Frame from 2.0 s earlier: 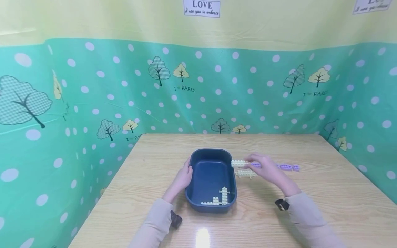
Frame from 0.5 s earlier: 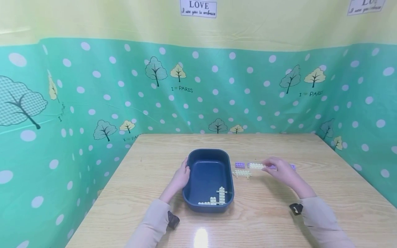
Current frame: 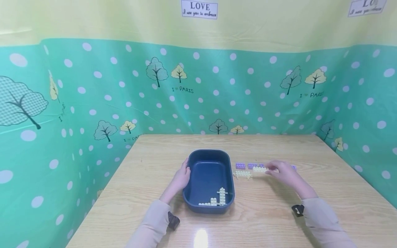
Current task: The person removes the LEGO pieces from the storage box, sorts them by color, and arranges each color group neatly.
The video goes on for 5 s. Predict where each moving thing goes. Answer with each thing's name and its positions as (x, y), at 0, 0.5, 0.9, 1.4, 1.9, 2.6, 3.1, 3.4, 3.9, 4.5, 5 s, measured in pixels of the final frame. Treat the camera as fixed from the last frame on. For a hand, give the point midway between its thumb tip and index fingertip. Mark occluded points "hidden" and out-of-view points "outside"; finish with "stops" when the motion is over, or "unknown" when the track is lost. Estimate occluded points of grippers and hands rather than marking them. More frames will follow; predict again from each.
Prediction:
right hand: (265, 171) (265, 174) (265, 176) (265, 177) (264, 176) (251, 163) (234, 166) (228, 169) (219, 176) (215, 186) (217, 191)

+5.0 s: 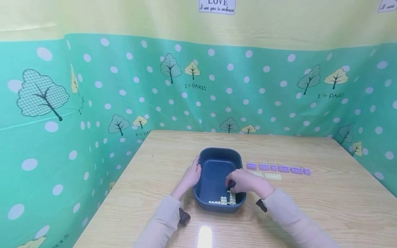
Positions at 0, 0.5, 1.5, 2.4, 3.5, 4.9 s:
long cream LEGO brick with side pins: (233, 197) (232, 195) (221, 185) (218, 186) (216, 181) (238, 168)
right hand: (228, 191) (231, 192) (223, 183) (221, 187) (218, 181) (243, 169)

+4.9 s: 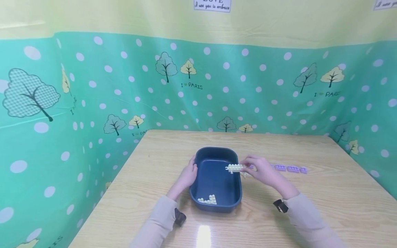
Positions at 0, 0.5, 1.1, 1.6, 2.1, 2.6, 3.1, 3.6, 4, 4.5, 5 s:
long cream LEGO brick with side pins: (235, 168) (250, 165) (267, 165) (279, 167) (286, 171) (290, 176) stops
right hand: (239, 169) (254, 167) (272, 166) (284, 170) (291, 174) (295, 177) (296, 179) (295, 180) (293, 178) (283, 164) (260, 164)

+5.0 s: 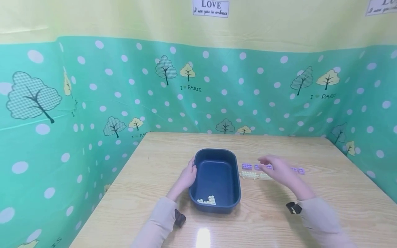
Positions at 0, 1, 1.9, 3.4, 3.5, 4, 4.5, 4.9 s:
short cream LEGO brick: (212, 200) (212, 200) (212, 200) (210, 191) (210, 190) (207, 189) (209, 182) (219, 175)
right hand: (258, 164) (218, 172) (210, 192) (210, 192) (210, 193) (207, 192) (209, 183) (218, 177)

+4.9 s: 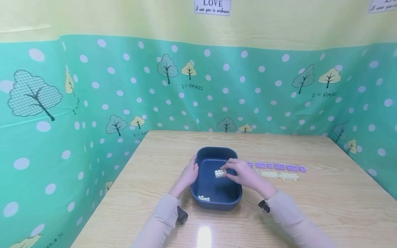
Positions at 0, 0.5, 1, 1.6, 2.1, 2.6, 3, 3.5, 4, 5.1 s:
short cream LEGO brick: (220, 173) (237, 167) (255, 161) (278, 163) (293, 167) (304, 173) (307, 178) stops
right hand: (220, 175) (238, 168) (258, 163) (281, 163) (297, 169) (308, 176) (311, 180) (311, 180) (306, 172) (244, 158)

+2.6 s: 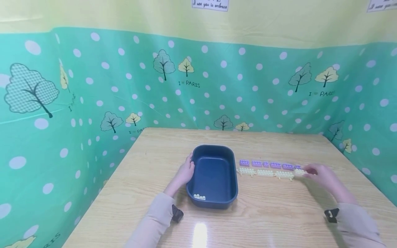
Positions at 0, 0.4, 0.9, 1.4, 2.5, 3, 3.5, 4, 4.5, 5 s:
right hand: (304, 174) (307, 178) (306, 179) (302, 171) (241, 156) (220, 162) (206, 177) (199, 191) (198, 197) (200, 193)

